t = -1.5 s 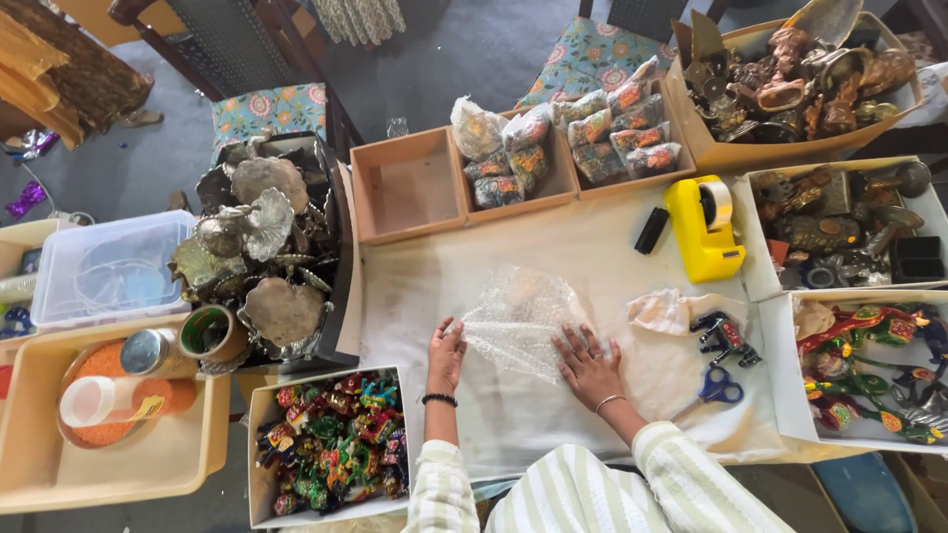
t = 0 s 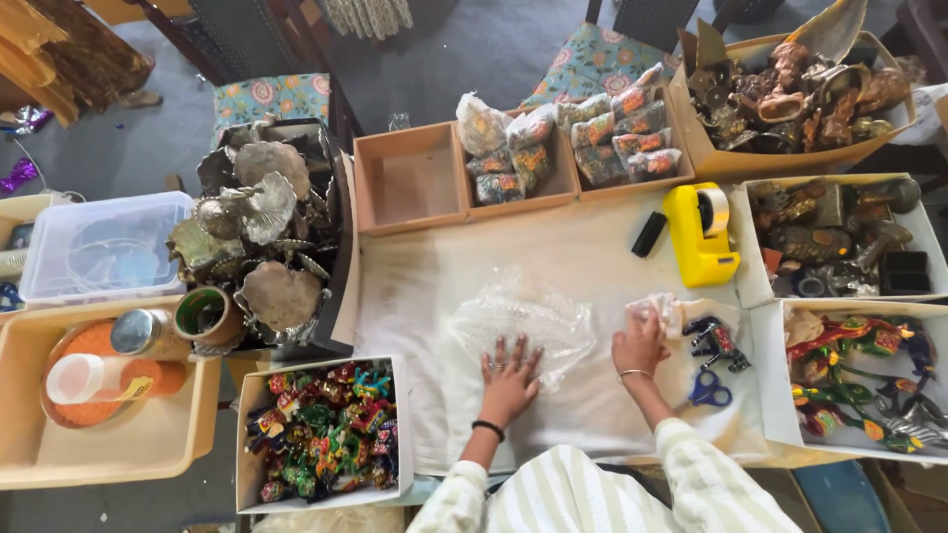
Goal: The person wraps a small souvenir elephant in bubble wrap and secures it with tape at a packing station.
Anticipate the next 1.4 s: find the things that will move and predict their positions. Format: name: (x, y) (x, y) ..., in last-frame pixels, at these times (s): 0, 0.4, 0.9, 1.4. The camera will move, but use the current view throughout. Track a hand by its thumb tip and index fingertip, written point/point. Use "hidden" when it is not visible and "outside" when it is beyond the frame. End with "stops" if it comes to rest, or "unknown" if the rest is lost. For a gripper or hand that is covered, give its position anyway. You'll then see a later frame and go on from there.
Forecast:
clear bubble wrap sheet: (521, 327) (471, 329) (473, 335) (495, 329)
left hand: (540, 381)/(539, 346) (503, 331)/(495, 316) (494, 352)/(479, 334) (487, 343)/(462, 323)
right hand: (609, 333)/(618, 308) (502, 315)/(501, 289) (489, 322)/(493, 291) (521, 312)/(531, 282)

